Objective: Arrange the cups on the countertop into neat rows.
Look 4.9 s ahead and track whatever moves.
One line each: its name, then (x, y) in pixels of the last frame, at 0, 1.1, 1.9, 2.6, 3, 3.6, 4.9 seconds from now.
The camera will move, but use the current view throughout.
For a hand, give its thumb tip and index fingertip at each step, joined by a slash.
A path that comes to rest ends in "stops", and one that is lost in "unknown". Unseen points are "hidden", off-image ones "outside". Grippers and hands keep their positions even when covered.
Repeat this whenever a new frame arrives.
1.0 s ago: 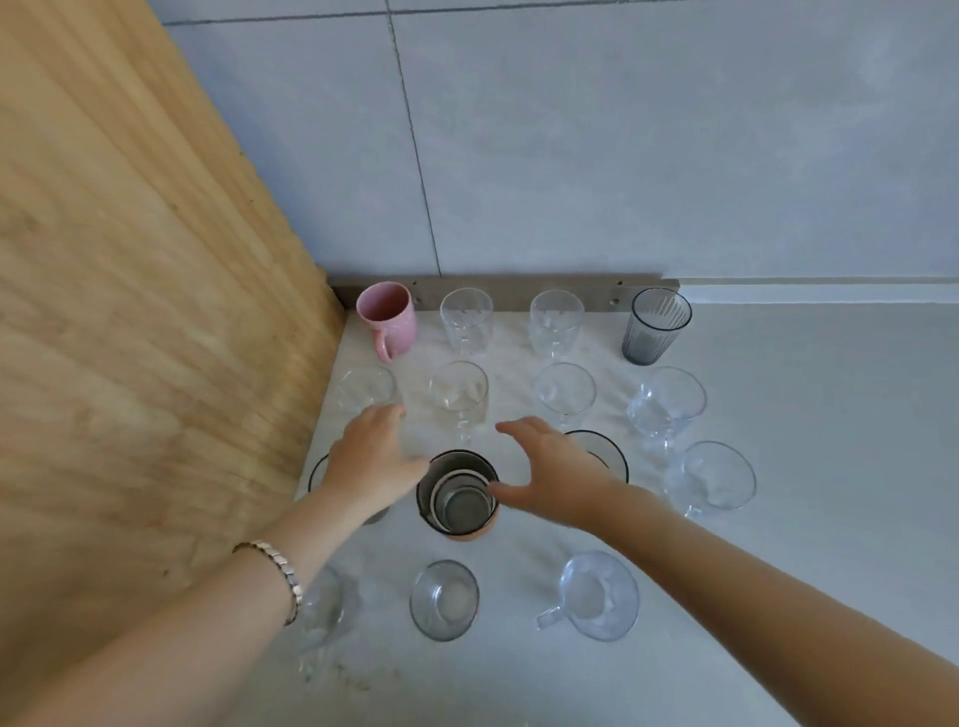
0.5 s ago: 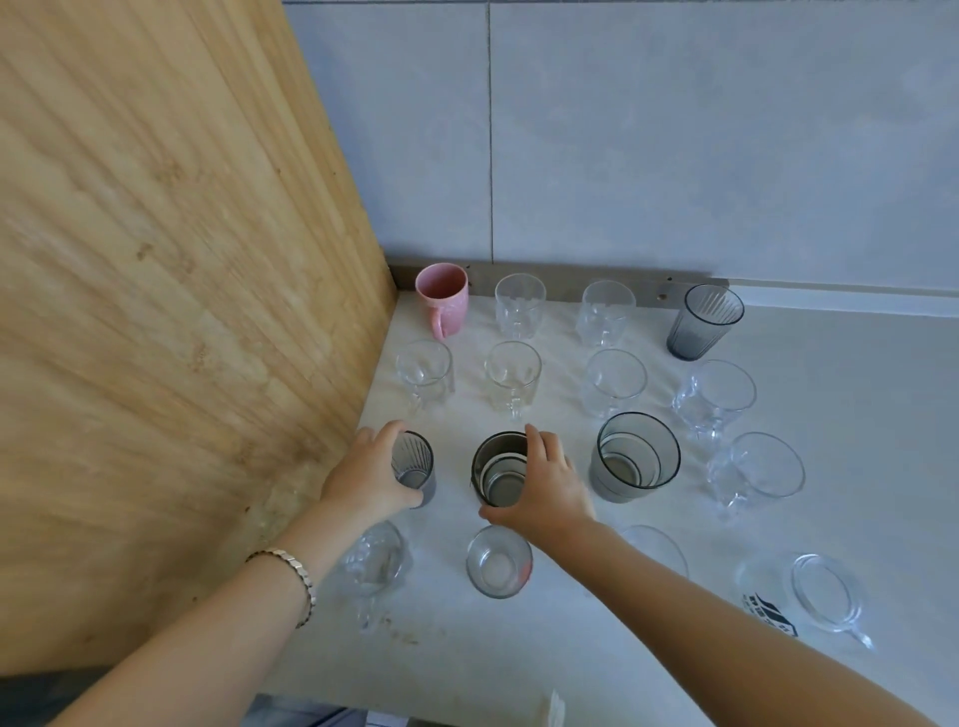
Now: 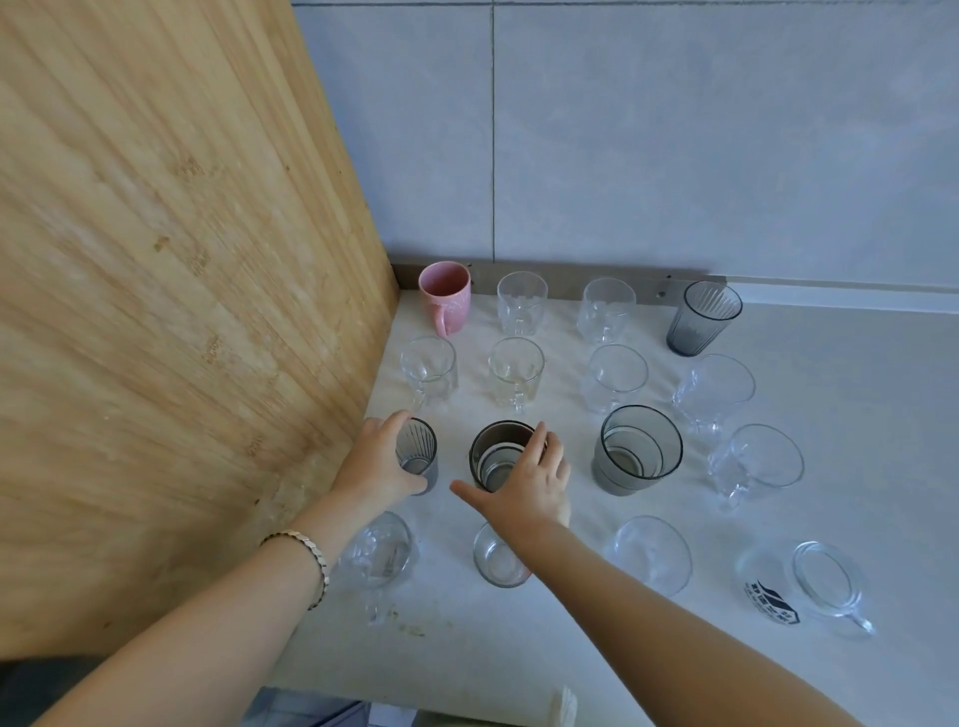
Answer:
wide smoky gray glass: (637, 448) (631, 447) (625, 471) (638, 468) stops
clear glass mug: (755, 463) (749, 458) (729, 493) (739, 484) stops
clear glass mug: (378, 552) (378, 552) (378, 552) (378, 552) (378, 552) (380, 567) (392, 587)
small clear glass with red print: (503, 553) (503, 553) (503, 553) (503, 553) (503, 553) (489, 588) (497, 599)
clear glass mug: (649, 556) (649, 556) (649, 556) (649, 556) (649, 556) (649, 556) (633, 584)
glass mug with black logo: (803, 585) (803, 585) (803, 585) (803, 585) (803, 585) (803, 585) (785, 636)
left hand: (425, 479)/(411, 409) (655, 483)/(629, 393) (675, 503)/(633, 417) (670, 487)/(621, 405) (430, 510)/(379, 455) (403, 596)/(384, 521) (674, 612)/(605, 549)
right hand: (455, 482)/(541, 414) (725, 456)/(770, 408) (711, 515)/(735, 444) (707, 505)/(735, 427) (504, 548)/(517, 492) (448, 599)/(507, 540) (750, 662)/(790, 586)

